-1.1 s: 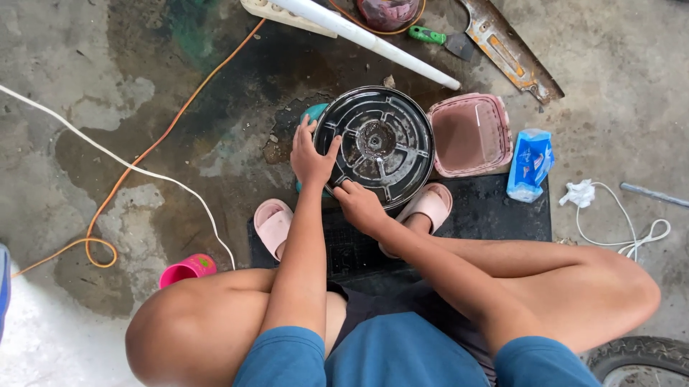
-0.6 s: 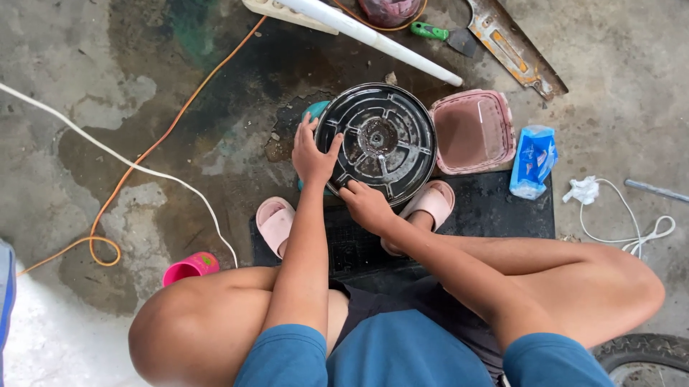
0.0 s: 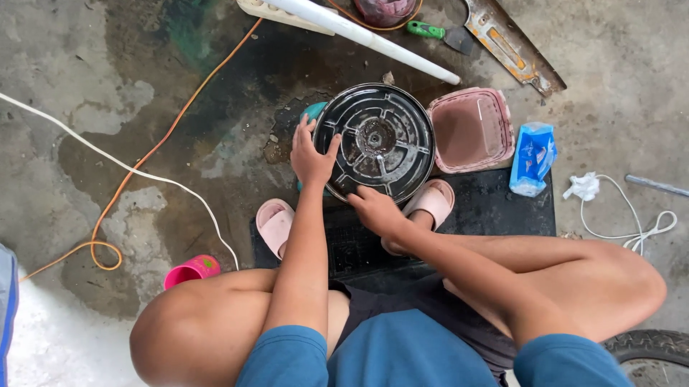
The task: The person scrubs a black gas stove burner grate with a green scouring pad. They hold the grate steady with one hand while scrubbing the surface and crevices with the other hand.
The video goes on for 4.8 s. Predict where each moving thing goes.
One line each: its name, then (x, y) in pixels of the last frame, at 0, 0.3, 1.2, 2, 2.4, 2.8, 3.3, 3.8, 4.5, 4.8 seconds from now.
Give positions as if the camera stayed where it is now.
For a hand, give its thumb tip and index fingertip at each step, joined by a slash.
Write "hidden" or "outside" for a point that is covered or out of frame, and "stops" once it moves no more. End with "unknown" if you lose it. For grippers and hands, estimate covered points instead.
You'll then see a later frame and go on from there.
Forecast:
green scouring pad: (353, 196) (340, 188) (353, 196) (340, 190) (331, 189) (339, 197) (333, 194) (330, 189) (347, 200) (327, 181)
right hand: (357, 204)/(356, 204) (345, 198)/(345, 199) (353, 202)/(356, 204) (339, 198)/(342, 200) (333, 196)/(338, 199) (341, 199)/(346, 204) (332, 197)/(336, 200) (332, 193)/(334, 197) (345, 203)/(347, 204) (328, 189)/(331, 191)

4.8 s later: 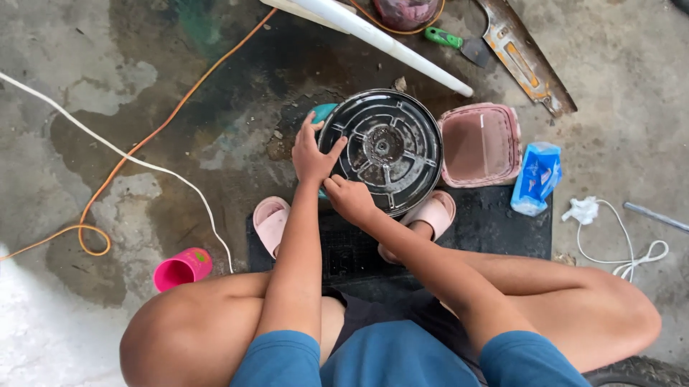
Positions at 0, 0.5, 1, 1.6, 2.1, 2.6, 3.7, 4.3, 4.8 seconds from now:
green scouring pad: (329, 182) (330, 183) (336, 181) (359, 203) (349, 191) (345, 189) (346, 194) (355, 209) (355, 206)
right hand: (329, 189)/(333, 192) (330, 188)/(335, 191) (336, 188)/(339, 188) (354, 205)/(361, 208) (348, 199)/(350, 199) (342, 192)/(346, 194) (348, 201)/(346, 199) (355, 211)/(353, 212) (356, 211)/(355, 213)

